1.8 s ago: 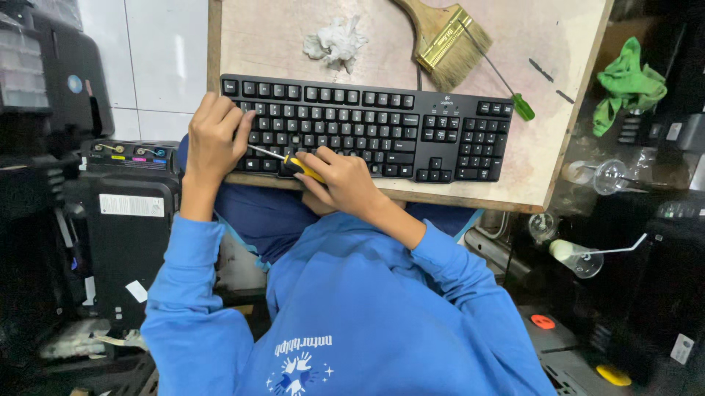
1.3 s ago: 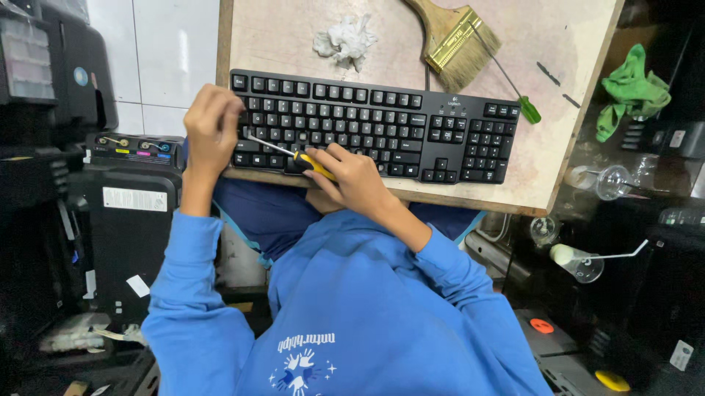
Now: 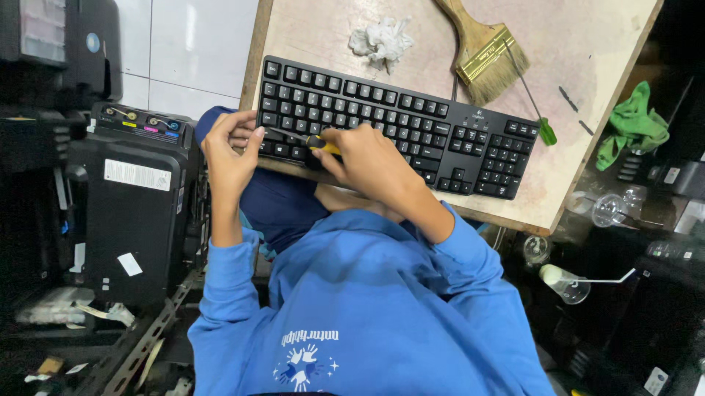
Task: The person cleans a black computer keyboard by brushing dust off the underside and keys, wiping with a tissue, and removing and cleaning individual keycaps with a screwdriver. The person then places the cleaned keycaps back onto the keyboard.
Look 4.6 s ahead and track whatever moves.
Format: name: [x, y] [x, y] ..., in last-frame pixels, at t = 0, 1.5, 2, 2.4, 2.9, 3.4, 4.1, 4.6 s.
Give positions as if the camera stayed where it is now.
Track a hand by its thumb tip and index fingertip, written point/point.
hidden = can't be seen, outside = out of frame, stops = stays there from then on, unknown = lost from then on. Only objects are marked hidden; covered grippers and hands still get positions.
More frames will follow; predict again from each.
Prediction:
yellow and black screwdriver: [313, 142] [479, 85] [469, 95] stops
small black keycap: hidden [280, 120] [360, 163] [390, 176] hidden hidden hidden hidden
left hand: [261, 129]/[258, 115] [283, 129]/[275, 110] [361, 172]/[361, 156] [386, 185]/[387, 173] [354, 165]/[352, 163] [355, 165]/[353, 165] [355, 166]/[354, 166] [330, 167]/[330, 168]
right hand: [324, 155]/[325, 143] [485, 96]/[483, 75] [444, 119]/[446, 106] [392, 187]/[390, 184] [403, 177]/[401, 172] [403, 180]/[399, 176] [397, 179]/[396, 181] [402, 184]/[398, 175]

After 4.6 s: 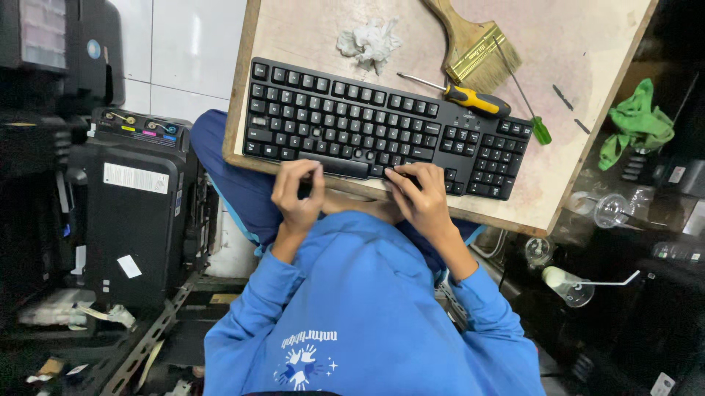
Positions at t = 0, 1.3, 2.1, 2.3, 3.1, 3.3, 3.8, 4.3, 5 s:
yellow and black screwdriver: [460, 95] [460, 95] [460, 95] [460, 95] [460, 95] [459, 93] [558, 108] [549, 109] [549, 109]
green-handled screwdriver: [530, 111] [530, 111] [530, 111] [536, 116] [685, 125] stops
wooden paintbrush with red tip: [473, 46] [473, 46] [473, 46] [473, 46] [473, 46] [473, 46] [473, 46] [459, 37] [491, 140]
left hand: [320, 164]/[320, 165] [371, 132]/[348, 79] [380, 136]/[374, 89] [378, 137]/[367, 95] [263, 107]/[251, 96] [265, 105]/[253, 94] [264, 106]/[255, 96] [260, 108]/[255, 96] [280, 106]/[256, 95]
right hand: [392, 180]/[388, 172] [403, 134]/[421, 94] [389, 178]/[381, 170] [516, 132]/[525, 124] [531, 119]/[534, 111] [464, 111]/[480, 89] [560, 123]/[567, 124] [448, 83]/[478, 15] [471, 137]/[522, 136]

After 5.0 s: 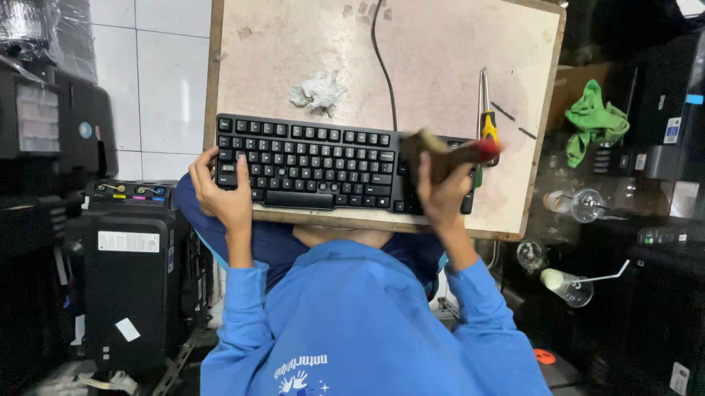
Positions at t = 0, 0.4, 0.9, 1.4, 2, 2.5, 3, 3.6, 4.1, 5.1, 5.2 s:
wooden paintbrush with red tip: [443, 156] [444, 176] [441, 179] [503, 179] [380, 187] [228, 164] [252, 205] [546, 116] [513, 121] stops
left hand: [241, 156]/[218, 149] [242, 155]/[219, 150] [243, 155]/[220, 151] [245, 155]/[221, 149] [237, 157]/[219, 137] [193, 173]/[191, 150] [189, 181]/[167, 157] [216, 167]/[206, 153] [211, 133]/[206, 125] [392, 193]/[381, 158] [401, 201]/[406, 169]
right hand: [420, 157]/[463, 150] [426, 176]/[449, 176] [424, 172]/[456, 164] [490, 164]/[523, 167] [378, 186]/[370, 169] [199, 177]/[188, 154] [251, 215]/[231, 203] [568, 99]/[565, 94] [529, 101]/[527, 93] [409, 174]/[430, 146] [406, 175]/[427, 148]

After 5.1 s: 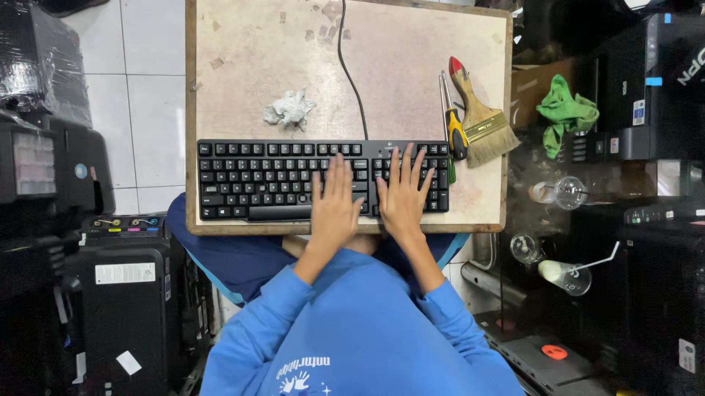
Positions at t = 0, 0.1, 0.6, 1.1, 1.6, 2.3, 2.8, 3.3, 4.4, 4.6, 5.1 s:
crumpled white tissue: [290, 109] [290, 109] [290, 109] [290, 109] [290, 109] [312, 112] [304, 118] [331, 140] [386, 148] [417, 136] [452, 90]
left hand: [364, 196]/[350, 164] [374, 203]/[374, 171] [305, 191]/[292, 167] [290, 192]/[287, 176] [204, 196]/[194, 193] [294, 131]/[271, 111] [271, 117]/[271, 114] [315, 139]/[311, 134] [308, 167]/[304, 147] [213, 167]/[210, 160] [181, 185]/[175, 184]
right hand: [379, 177]/[395, 148] [376, 178]/[392, 150] [347, 198]/[352, 174] [297, 195]/[291, 178] [292, 136]/[282, 96] [333, 99]/[334, 87] [305, 123]/[306, 105] [309, 144]/[312, 115] [383, 144]/[368, 149] [415, 134]/[406, 128] [447, 107]/[444, 82]

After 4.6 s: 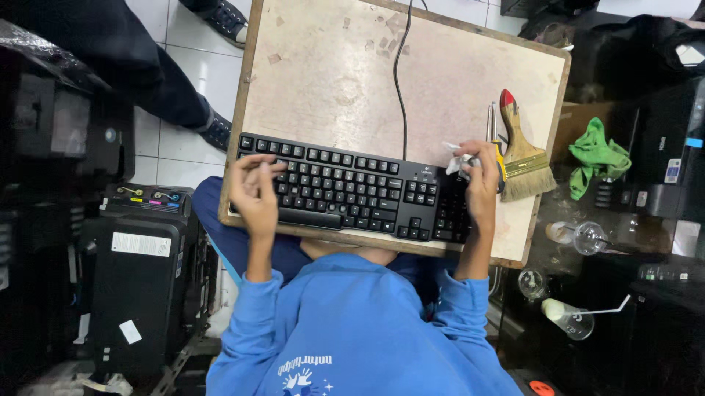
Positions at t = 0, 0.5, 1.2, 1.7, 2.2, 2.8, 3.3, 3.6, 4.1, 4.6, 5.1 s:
black computer keyboard: [355, 188] [355, 188] [355, 188] [355, 188] [355, 188] [355, 188] [355, 188] [355, 188] [366, 188] [335, 162] [336, 162]
yellow and black screwdriver: [497, 154] [497, 153] [496, 152] [502, 159] [485, 207] [422, 226] [428, 220] [433, 212] [487, 247] [433, 257] [441, 258]
crumpled white tissue: [459, 161] [499, 120] [503, 85] stops
left hand: [264, 164]/[262, 157] [225, 174]/[220, 172] [226, 172]/[226, 170] [227, 171]/[227, 170] [246, 168]/[237, 163] [407, 207]/[412, 183] [410, 202]/[412, 185] [403, 170]/[412, 157] [402, 237]/[445, 168] [378, 212]/[408, 143] [405, 209]/[412, 185]
right hand: [466, 163]/[457, 156] [497, 139]/[500, 115] [494, 171]/[504, 165] [499, 173]/[513, 169] [500, 222]/[496, 211] [418, 239]/[428, 217] [426, 233]/[429, 208] [432, 227]/[434, 203] [484, 263]/[494, 241] [429, 271]/[437, 253] [444, 275]/[448, 255]

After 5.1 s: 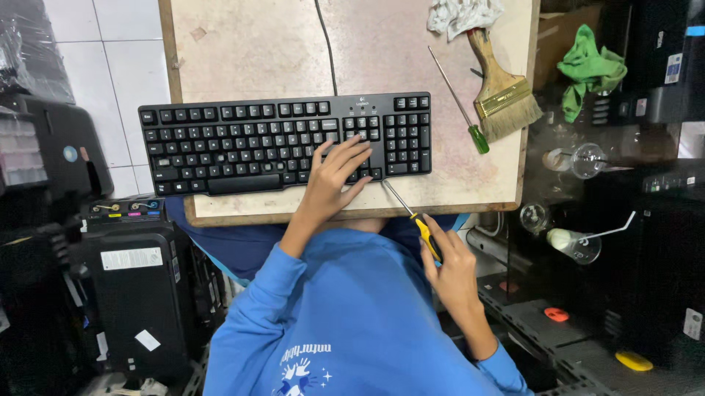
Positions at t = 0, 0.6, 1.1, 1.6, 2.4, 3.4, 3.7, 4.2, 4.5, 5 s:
yellow and black screwdriver: [420, 223] [407, 216] [415, 216] [410, 210] [403, 208] [435, 195] [424, 197] [400, 208] [396, 205] [400, 200]
black arrow keycaps: [365, 188] [365, 188] [365, 188] [365, 188] [365, 188] hidden hidden [317, 156] hidden hidden
left hand: [373, 179]/[373, 153] [377, 179]/[382, 173] [374, 177]/[379, 174] [365, 180]/[368, 174] [356, 180]/[361, 176] [382, 193]/[386, 171] [396, 172]/[376, 173] [321, 109]/[335, 122] [368, 172]/[367, 154] [362, 159]/[364, 154]
right hand: [424, 241]/[425, 219] [413, 240]/[415, 215] [411, 229]/[415, 210] [409, 224]/[409, 205] [401, 221]/[401, 203] [434, 205]/[440, 190] [422, 208]/[428, 192] [397, 219]/[403, 202] [392, 214]/[399, 198] [399, 211]/[403, 198]

